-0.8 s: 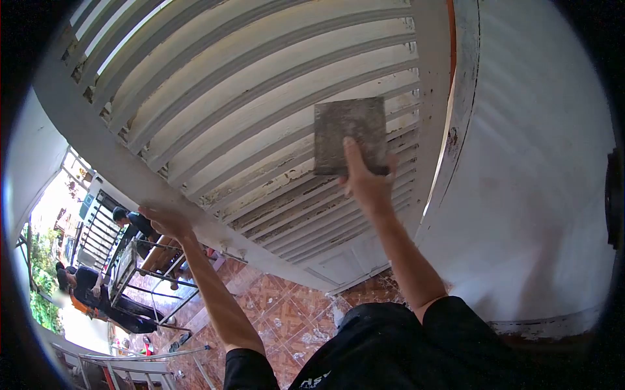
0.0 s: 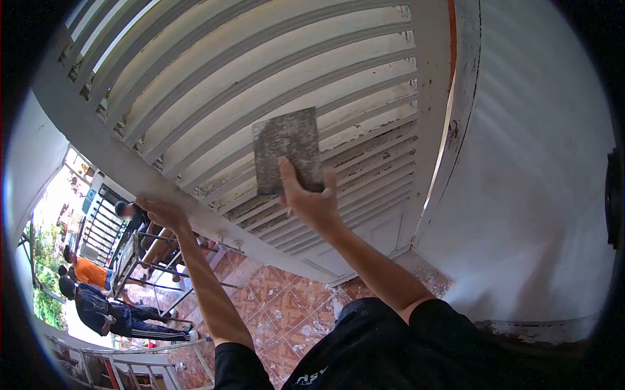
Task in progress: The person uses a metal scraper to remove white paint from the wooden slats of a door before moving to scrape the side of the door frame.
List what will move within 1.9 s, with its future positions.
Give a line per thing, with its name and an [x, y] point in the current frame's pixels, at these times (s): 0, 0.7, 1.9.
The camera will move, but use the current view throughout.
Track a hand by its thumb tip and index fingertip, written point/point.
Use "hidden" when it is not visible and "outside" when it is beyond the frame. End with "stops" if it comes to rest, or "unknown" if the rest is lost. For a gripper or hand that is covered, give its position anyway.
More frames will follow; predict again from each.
flat metal scraper: [287, 151] [413, 232] [439, 296]
left hand: [141, 198]/[150, 190] [138, 203]/[148, 188] [153, 190]/[142, 194]
right hand: [284, 162]/[287, 166] [415, 238]/[422, 238] [436, 293]/[444, 292]

